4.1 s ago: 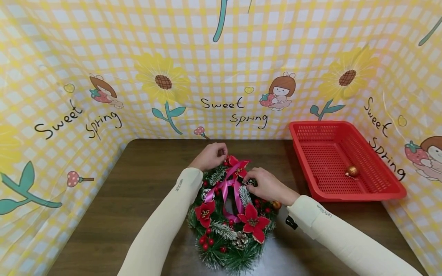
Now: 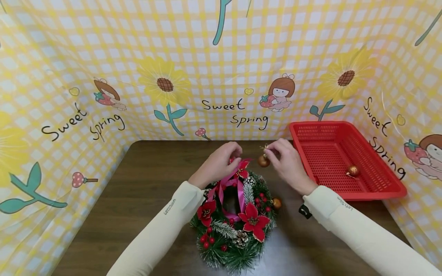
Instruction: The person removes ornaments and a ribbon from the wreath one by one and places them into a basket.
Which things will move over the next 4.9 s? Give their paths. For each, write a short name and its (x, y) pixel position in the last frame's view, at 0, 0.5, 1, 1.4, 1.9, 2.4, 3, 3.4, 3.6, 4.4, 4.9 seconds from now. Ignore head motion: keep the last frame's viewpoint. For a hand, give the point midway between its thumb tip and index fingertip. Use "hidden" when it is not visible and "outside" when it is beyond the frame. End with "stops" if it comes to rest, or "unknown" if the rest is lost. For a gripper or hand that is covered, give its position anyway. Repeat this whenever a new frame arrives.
gold ball ornament: (264, 161) (309, 154) (313, 170) stops
left hand: (234, 157) (221, 171) (220, 174) (220, 175) (220, 175) (219, 175) (226, 177) (248, 194) (256, 200) (256, 201) (253, 198)
right hand: (258, 150) (302, 145) (315, 149) (302, 148) (280, 160) (264, 194) (259, 200) (258, 199) (258, 200) (260, 198) (256, 194)

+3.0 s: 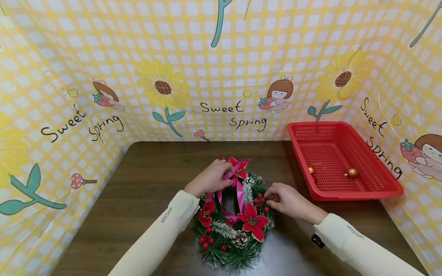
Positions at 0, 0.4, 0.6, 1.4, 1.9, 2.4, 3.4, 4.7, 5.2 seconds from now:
gold ball ornament: hidden hidden hidden hidden hidden hidden (275, 202) (288, 174) (308, 155)
left hand: (225, 177) (247, 194) (254, 200) (255, 201) (252, 199) stops
right hand: (258, 200) (257, 200) (257, 200) (259, 198) (254, 194) (253, 192) (257, 191) (282, 158) (311, 147)

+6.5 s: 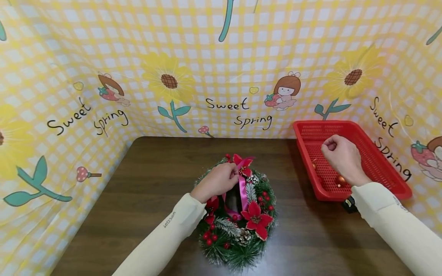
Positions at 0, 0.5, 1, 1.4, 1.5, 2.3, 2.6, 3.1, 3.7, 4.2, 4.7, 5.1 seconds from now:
pink satin ribbon: (239, 176) (239, 176) (239, 176) (239, 176) (239, 176) (233, 177) (233, 178) (240, 167) (281, 125) (334, 73) (371, 66) (374, 84)
left hand: (231, 176) (227, 177) (221, 174) (221, 175) (221, 176) (218, 174) (218, 172) (218, 171) (219, 173) stops
right hand: (315, 146) (287, 153) (246, 190) (232, 206) (232, 206) (235, 199) (234, 181) (246, 152) (280, 117) (343, 66) (385, 60) (378, 79)

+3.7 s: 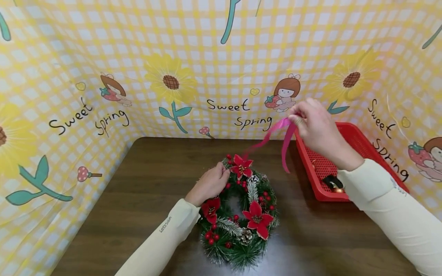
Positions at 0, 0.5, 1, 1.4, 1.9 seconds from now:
pink satin ribbon: (282, 125) (334, 75) (369, 69) (372, 86) (343, 153)
right hand: (282, 118) (343, 68) (383, 62) (376, 81) (363, 97)

